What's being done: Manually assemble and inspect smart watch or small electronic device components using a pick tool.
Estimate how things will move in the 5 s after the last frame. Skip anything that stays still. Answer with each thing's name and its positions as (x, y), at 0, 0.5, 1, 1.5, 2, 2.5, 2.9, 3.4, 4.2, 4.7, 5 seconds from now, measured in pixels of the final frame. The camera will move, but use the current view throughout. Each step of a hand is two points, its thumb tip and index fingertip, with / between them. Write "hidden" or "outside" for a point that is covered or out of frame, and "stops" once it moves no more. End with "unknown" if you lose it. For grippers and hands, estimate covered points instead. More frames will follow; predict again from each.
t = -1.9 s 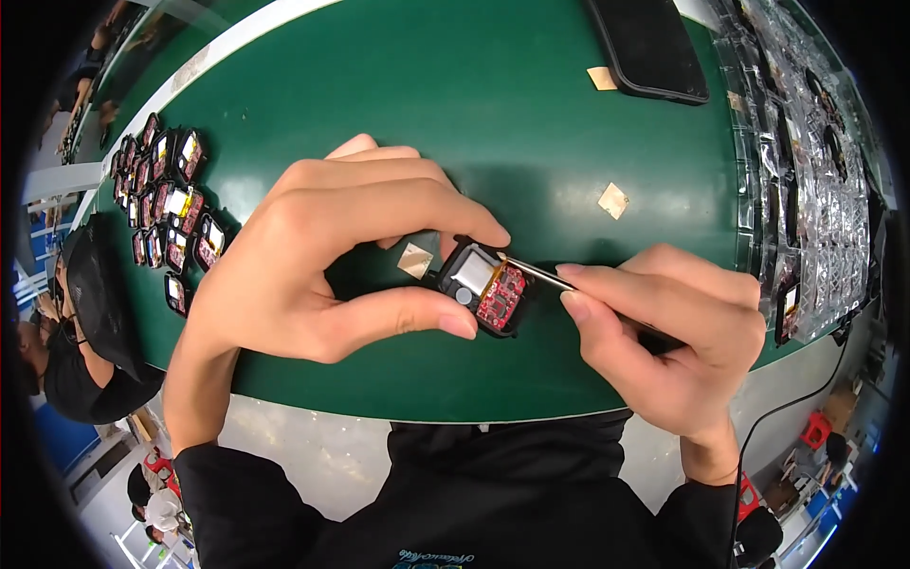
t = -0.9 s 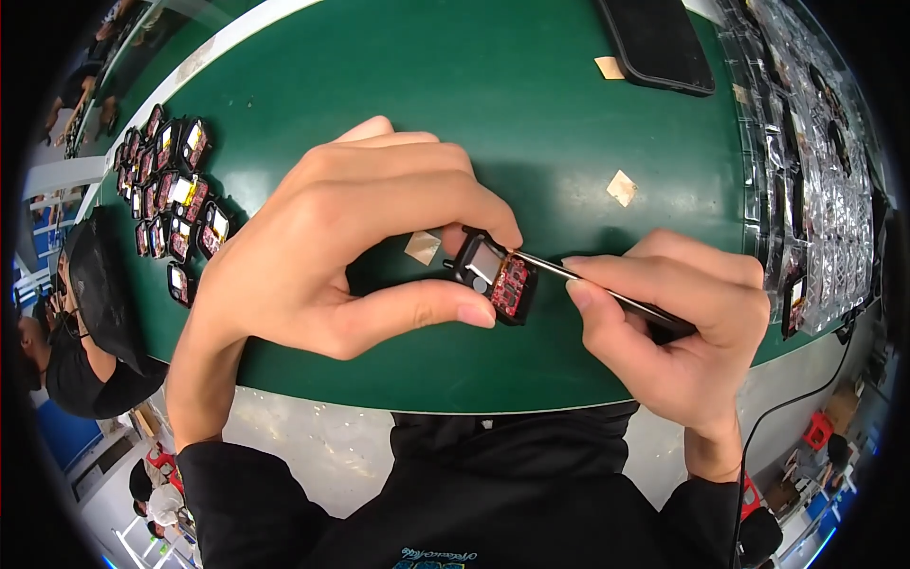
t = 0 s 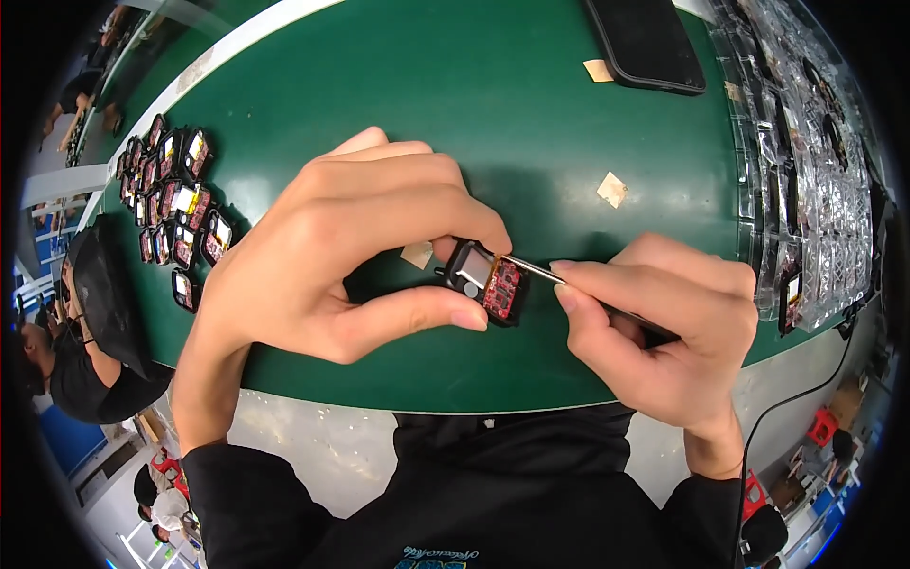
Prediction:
metal tweezers: (563, 282) (566, 282) (550, 262) (567, 290) (789, 133) (837, 85) hidden (865, 173) (854, 204) (861, 210) hidden
open black smartwatch case with red board: (486, 282) (485, 279) (485, 270) (523, 290) (842, 195) (829, 77) stops
open black smartwatch case with red board: hidden hidden (98, 125) (98, 125) (143, 106) hidden hidden hidden (460, 160) stops
left hand: (464, 342)/(479, 242) (458, 327)/(480, 237) (459, 311)/(509, 220) (375, 157)/(411, 85) (151, 108)/(145, 100) (190, 50)/(188, 25) (396, 170)/(425, 98) (638, 235)/(689, 97) (747, 275)/(777, 234) (742, 299)/(807, 242) (537, 235)/(545, 111)
right hand: (578, 289)/(563, 268) (585, 293)/(582, 275) (518, 311)/(536, 235) (529, 312)/(552, 255) (801, 237)/(845, 170) (824, 78)/(834, 94) (835, 90)/(841, 102) (864, 174)/(866, 181) (856, 214)/(853, 214) (860, 214)/(857, 210) unknown

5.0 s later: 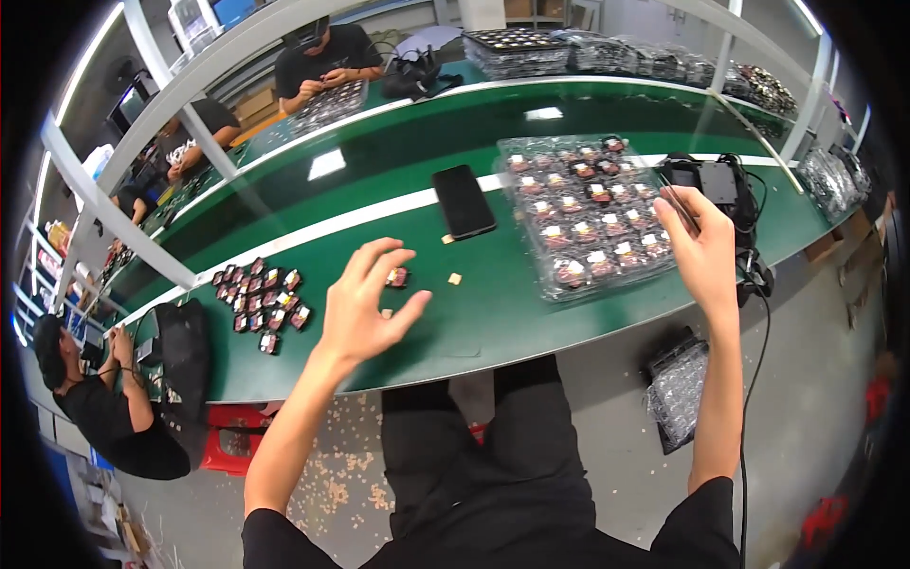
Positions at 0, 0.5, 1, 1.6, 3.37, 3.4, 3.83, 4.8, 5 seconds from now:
metal tweezers: (677, 203) (452, 299) (455, 297) (436, 301) (435, 308) (435, 308) (435, 308) (437, 288) (437, 299)
open black smartwatch case with red board: (397, 277) (395, 281) (408, 306) (408, 309) (406, 314) (406, 315) (406, 316) (410, 310) (408, 308)
left hand: (422, 299)/(410, 256) (397, 302)/(392, 258) (406, 331)/(407, 291) (404, 334)/(404, 292) (394, 339)/(401, 299) (394, 339)/(401, 299) (397, 335)/(401, 302) (404, 330)/(406, 291) (402, 332)/(407, 286)
right hand: (661, 202)/(662, 198) (457, 309)/(445, 294) (448, 301)/(447, 297) (441, 306)/(434, 296) (447, 313)/(435, 300) (447, 313)/(435, 301) (444, 312)/(433, 300) (441, 297)/(438, 284) (427, 312)/(423, 286)

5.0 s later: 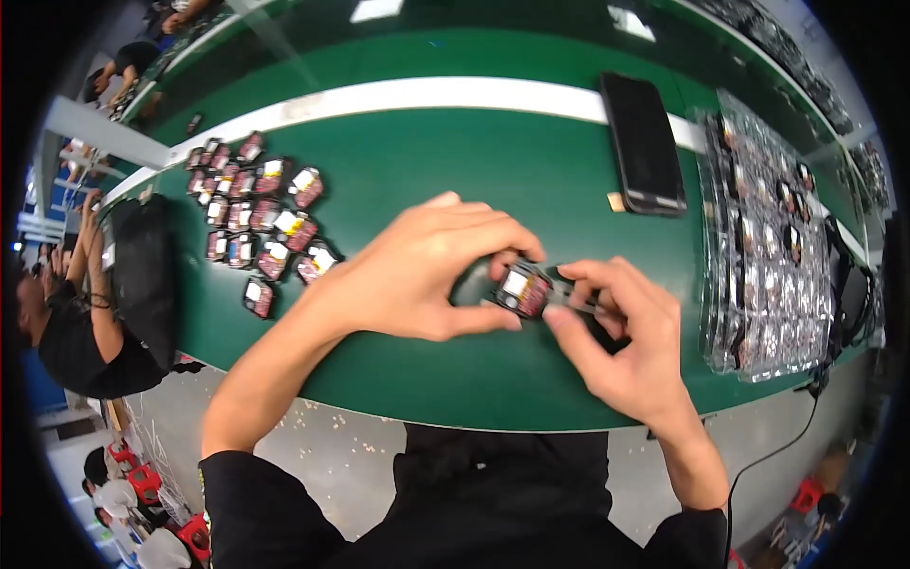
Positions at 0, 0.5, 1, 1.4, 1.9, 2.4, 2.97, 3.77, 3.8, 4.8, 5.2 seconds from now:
metal tweezers: (583, 303) (571, 301) (761, 232) (819, 205) (811, 247) (605, 298) (607, 316) (582, 309) (583, 307) (580, 302) (578, 301)
open black smartwatch case with red board: (523, 289) (545, 295) (780, 237) (806, 203) (814, 214) stops
open black smartwatch case with red board: (193, 124) (193, 124) (212, 105) (224, 93) (550, 299) (538, 286) (543, 309) (539, 307) (538, 305) stops
left hand: (504, 325)/(539, 261) (491, 279)/(538, 224) (225, 110)/(220, 98) (224, 101)/(224, 89) (521, 323)/(584, 277) (525, 328)/(536, 244) (522, 348)/(546, 276) (513, 351)/(536, 270) stops
right hand: (557, 314)/(567, 272) (544, 321)/(561, 276) (778, 269)/(798, 228) (807, 208)/(815, 215) (808, 271)/(797, 245) (603, 314)/(602, 287) (608, 326)/(605, 301) (599, 326)/(591, 306) (599, 325)/(590, 305) (596, 321)/(591, 290) (594, 321)/(588, 291)

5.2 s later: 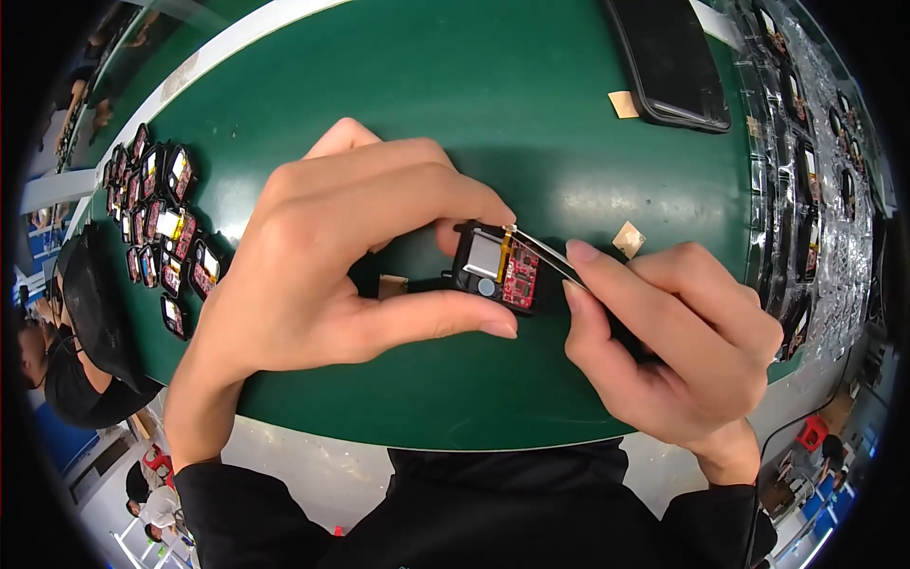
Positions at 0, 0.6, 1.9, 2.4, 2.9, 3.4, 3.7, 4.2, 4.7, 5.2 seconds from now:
metal tweezers: (563, 266) (573, 282) (576, 256) (594, 301) (811, 160) hidden (835, 143) (614, 311) (578, 316) (580, 308)
open black smartwatch case with red board: (498, 267) (490, 282) (500, 261) (547, 278) hidden (831, 94) stops
open black smartwatch case with red board: (141, 141) (141, 141) (141, 141) (141, 141) (162, 134) (184, 90) (488, 277) (499, 292) (503, 317) (508, 308)
left hand: (478, 346)/(487, 216) (457, 363)/(484, 226) (484, 322)/(512, 229) (431, 251)/(480, 143) (174, 145)/(158, 133) (195, 99)/(187, 79) (475, 299)/(539, 222) (478, 341)/(510, 248) (486, 380)/(510, 267) (499, 377)/(509, 261)
right hand: (590, 291)/(578, 254) (592, 300)/(581, 268) (577, 278)/(577, 239) (549, 322)/(576, 257) unknown

